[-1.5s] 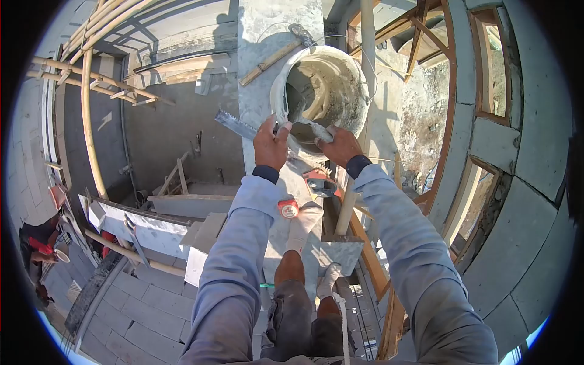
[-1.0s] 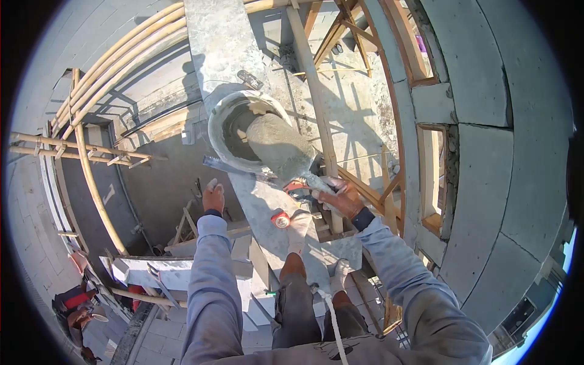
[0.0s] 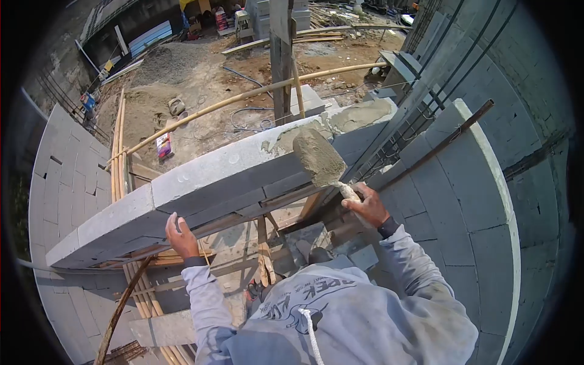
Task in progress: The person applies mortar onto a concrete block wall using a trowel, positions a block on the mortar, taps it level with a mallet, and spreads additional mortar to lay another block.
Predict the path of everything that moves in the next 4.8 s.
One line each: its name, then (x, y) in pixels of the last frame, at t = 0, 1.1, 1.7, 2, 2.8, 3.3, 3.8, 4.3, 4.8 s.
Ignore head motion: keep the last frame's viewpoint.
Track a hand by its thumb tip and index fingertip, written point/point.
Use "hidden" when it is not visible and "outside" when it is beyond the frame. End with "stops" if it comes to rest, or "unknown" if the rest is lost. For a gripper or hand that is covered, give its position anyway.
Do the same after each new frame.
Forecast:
metal trowel with a pale handle: (327, 167) (269, 184) (271, 192) (255, 161) (381, 145) (379, 111) (388, 98) (360, 86) (371, 92)
left hand: (179, 220)/(174, 215) (191, 184)/(178, 181) (191, 184)/(179, 180) (192, 184)/(179, 180) (191, 185)/(179, 180) stops
right hand: (345, 203)/(350, 194) (315, 182)/(306, 171) (312, 202)/(312, 191) (284, 171)/(285, 165) (398, 163)/(404, 160) (371, 119)/(379, 126) (372, 98)/(374, 101) (354, 94)/(362, 101) (374, 96)/(371, 103)

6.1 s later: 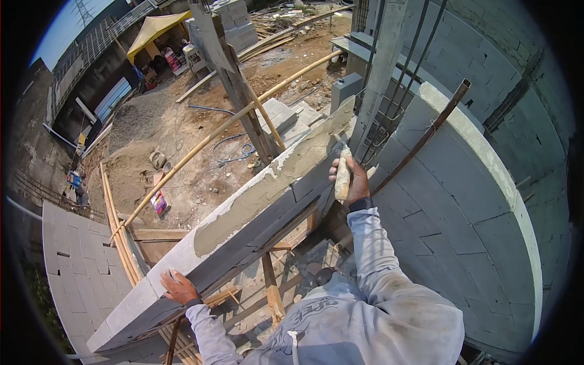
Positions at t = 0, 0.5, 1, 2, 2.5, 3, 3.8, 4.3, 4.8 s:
metal trowel with a pale handle: (342, 146) (339, 153) (356, 196) (280, 136) (237, 275) (233, 353) (263, 358) (255, 361) outside
left hand: (175, 272)/(165, 272) (175, 273)/(164, 271) (174, 272)/(162, 273) (175, 272)/(166, 270) (220, 329)/(215, 332) outside (274, 362)/(277, 361) (271, 363)/(272, 363) outside/(300, 364)
right hand: (351, 157)/(341, 156) (337, 178)/(336, 180) (360, 221)/(366, 216) (304, 128)/(303, 123) (268, 268)/(257, 258) (240, 356)/(232, 349) (261, 356)/(259, 353) (260, 356)/(261, 352) outside/(248, 357)

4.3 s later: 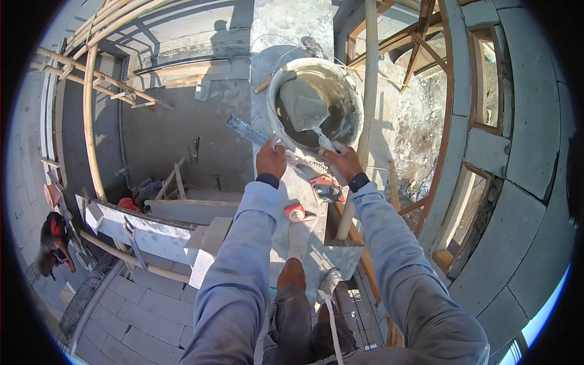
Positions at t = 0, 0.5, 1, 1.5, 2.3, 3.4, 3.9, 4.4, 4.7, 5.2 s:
metal trowel with a pale handle: (310, 114) (422, 287) outside outside outside outside outside outside outside outside
left hand: (281, 144)/(276, 135) (247, 221)/(246, 211) (419, 219)/(415, 217) (374, 309)/(372, 303) (409, 320)/(404, 318) (416, 306)/(413, 298) (413, 304)/(408, 297) (433, 301)/(429, 294) (420, 307)/(414, 301) (436, 319)/(431, 318)
right hand: (321, 152)/(323, 151) (418, 334)/(417, 309) outside outside outside outside outside outside outside outside

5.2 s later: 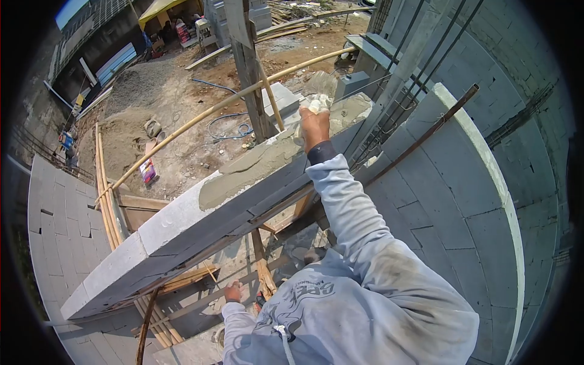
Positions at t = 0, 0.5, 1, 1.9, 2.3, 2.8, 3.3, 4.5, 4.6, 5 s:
metal trowel with a pale handle: (318, 99) (375, 177) (381, 143) (378, 162) (342, 221) (242, 279) (234, 332) (247, 339) stops
left hand: (236, 280)/(239, 282) (246, 294)/(250, 295) (225, 265)/(226, 265) (239, 265)/(239, 268) (253, 280)/(250, 280) (324, 348)/(323, 345) (336, 341)/(337, 335) (365, 321)/(366, 317) (361, 333)/(360, 327) (346, 338)/(349, 330)
right hand: (302, 109)/(311, 111) (382, 206)/(385, 199) (402, 153)/(395, 157) (397, 170)/(390, 176) (353, 236)/(357, 232) (253, 299)/(248, 288) (237, 336)/(236, 332) (310, 341)/(308, 335) (315, 345)/(314, 339) (301, 335)/(305, 329)

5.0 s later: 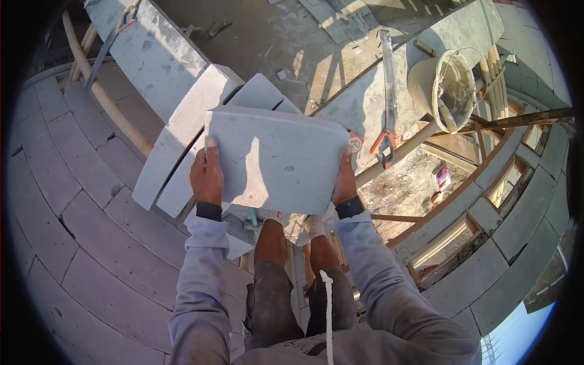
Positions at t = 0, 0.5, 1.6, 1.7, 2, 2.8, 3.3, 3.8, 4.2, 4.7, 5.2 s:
short cut gray concrete block: (276, 162) (322, 197) (284, 210) (284, 210) (284, 210) (284, 210) (284, 210) (284, 210) (284, 210) (284, 210) hidden
long gray concrete block: (222, 196) (222, 196) (222, 196) (222, 196) (227, 181) (230, 179) (178, 212) (144, 177) (167, 143) (202, 139) (284, 223)
left hand: (218, 143)/(215, 152) (336, 164)/(323, 158) (281, 197)/(273, 192) (270, 201)/(254, 196) (227, 209)/(198, 194) (225, 209)/(202, 191) (186, 252)/(152, 224) (147, 206)/(114, 186) (183, 195)/(201, 192) (217, 179)/(209, 181) (250, 213)/(256, 210)
right hand: (351, 148)/(330, 141) (346, 205)/(333, 201) (257, 168)/(252, 147) (251, 179)/(234, 158) (251, 164)/(231, 156) (246, 167)/(226, 160) (219, 197)/(172, 186) (191, 155)/(146, 128) (162, 149)/(143, 105) (159, 161)/(144, 151) (207, 303)/(167, 281)

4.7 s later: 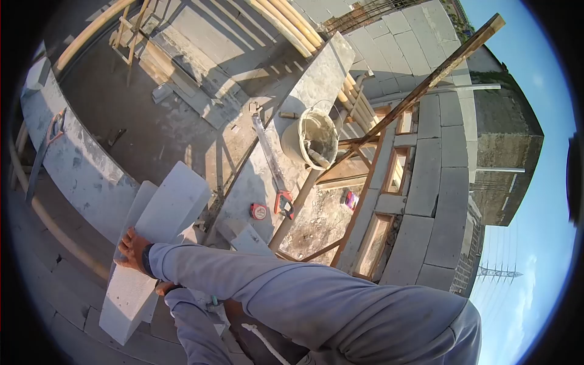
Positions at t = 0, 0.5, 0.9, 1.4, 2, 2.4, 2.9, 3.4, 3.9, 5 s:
long gray concrete block: (153, 245) (247, 271) (331, 284) (424, 284) (477, 312) (498, 333) (464, 345) (444, 364) outside outside
left hand: (173, 276)/(166, 281) (216, 282)/(217, 281) (265, 287)/(259, 283) (358, 278)/(345, 275) (470, 293)/(461, 288) (501, 313)/(484, 303) (461, 327)/(442, 330) (438, 352)/(424, 354) outside outside
right hand: (134, 266)/(118, 261) (233, 305)/(212, 294) (374, 323)/(389, 303) (485, 303)/(502, 286) (509, 316)/(515, 307) (506, 343)/(521, 328) (468, 352)/(478, 341) outside/(455, 362) outside outside

